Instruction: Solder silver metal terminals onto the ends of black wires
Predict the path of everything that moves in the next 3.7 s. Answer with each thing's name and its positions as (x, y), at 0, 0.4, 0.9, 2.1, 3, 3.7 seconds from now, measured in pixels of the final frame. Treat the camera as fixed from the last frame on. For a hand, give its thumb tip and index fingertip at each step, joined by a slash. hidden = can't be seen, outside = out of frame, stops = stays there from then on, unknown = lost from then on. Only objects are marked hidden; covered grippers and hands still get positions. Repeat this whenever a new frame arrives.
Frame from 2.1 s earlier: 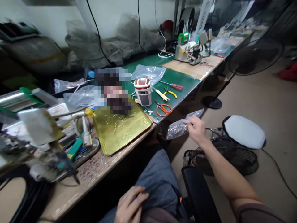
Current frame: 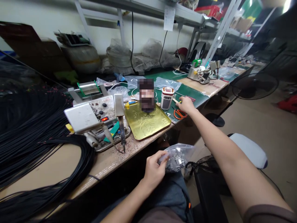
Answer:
clear bag of metal terminals: (176, 158) (177, 158) (184, 158) (182, 151) (185, 158) (186, 159)
orange-handled scissors: (179, 114) (179, 114) (178, 114) (209, 145) (173, 179) (173, 176)
left hand: (168, 156)/(169, 156) (168, 155)/(170, 158) (174, 154)/(179, 148) (177, 144)/(180, 144) (171, 153)/(173, 154) (170, 159)/(171, 161)
right hand: (177, 104)/(179, 100) (179, 103)/(181, 100) (180, 114)/(180, 109) (213, 144)/(200, 142) (180, 175)/(159, 174) (178, 171)/(164, 171)

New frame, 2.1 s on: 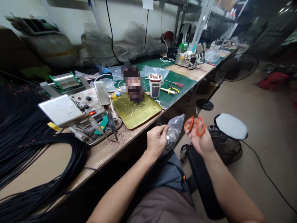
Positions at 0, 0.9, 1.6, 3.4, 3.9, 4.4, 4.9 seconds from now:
clear bag of metal terminals: (173, 133) (175, 139) (176, 139) stops
orange-handled scissors: (195, 123) (166, 158) (166, 155) (170, 150) (165, 149) stops
left hand: (167, 127)/(170, 128) (162, 136)/(164, 136) (161, 141)/(162, 143) (161, 141)/(161, 144) (159, 141)/(159, 144) (158, 140)/(158, 143) (158, 139)/(157, 142)
right hand: (198, 121)/(187, 123) (171, 153)/(152, 155) (169, 150)/(158, 153) (176, 142)/(159, 141) (172, 140)/(158, 142) (170, 139)/(159, 143) (173, 138)/(159, 140)

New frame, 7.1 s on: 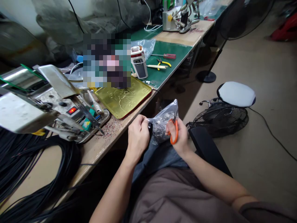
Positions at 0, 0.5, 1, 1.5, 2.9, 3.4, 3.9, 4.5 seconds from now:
clear bag of metal terminals: (162, 124) (168, 117) (169, 117) (169, 119) (168, 118) (169, 119) (169, 121) (162, 128)
orange-handled scissors: (174, 129) (165, 133) (165, 132) (162, 133) (163, 131) (161, 129) (161, 130) (178, 103)
left hand: (146, 120)/(148, 125) (152, 113)/(150, 119) (152, 122)/(150, 130) (152, 126)/(153, 133) (150, 129)/(153, 130) (149, 127)/(152, 127) (149, 122)/(149, 129) (139, 121)/(145, 127)
right hand: (167, 124)/(167, 130) (167, 122)/(153, 139) (170, 121)/(153, 130) (167, 124)/(154, 131) (170, 121)/(156, 133) (165, 120)/(158, 131) (161, 122)/(157, 133) (170, 105)/(173, 105)

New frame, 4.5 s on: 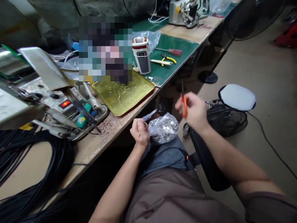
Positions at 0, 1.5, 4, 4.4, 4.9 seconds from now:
clear bag of metal terminals: (163, 128) (167, 125) (154, 90) (154, 91) (152, 92)
orange-handled scissors: (184, 103) (158, 73) hidden hidden hidden
left hand: (140, 120)/(145, 126) (167, 142)/(152, 135) (123, 94)/(131, 93) (125, 95)/(133, 95) (131, 96)/(136, 95)
right hand: (174, 104)/(177, 105) (180, 110)/(172, 118) (123, 29)/(143, 62) (124, 35)/(142, 62) unknown

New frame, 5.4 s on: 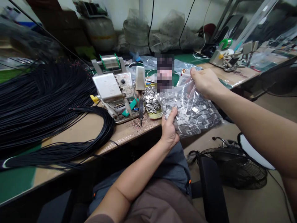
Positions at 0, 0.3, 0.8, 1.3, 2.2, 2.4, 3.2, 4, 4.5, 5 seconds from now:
clear bag of metal terminals: (190, 109) (189, 109) (190, 109) (191, 110) (194, 114) (193, 114) (193, 109) (198, 113) (199, 112) (195, 109)
left hand: (176, 106)/(175, 106) (174, 106)/(173, 106) (175, 107)/(175, 105) (177, 109)/(175, 107) (171, 114)/(176, 111) (171, 113)/(175, 112) (173, 109)/(175, 109) (181, 112)/(182, 112) (179, 110)/(182, 109) (177, 106)/(179, 105)
right hand: (192, 68)/(188, 85) (188, 67)/(187, 84) (188, 66)/(187, 83) (191, 66)/(188, 83) (192, 68)/(190, 86) (189, 68)/(187, 87) (195, 61)/(191, 81) (207, 72)/(200, 87) (203, 67)/(200, 85) (202, 65)/(200, 82)

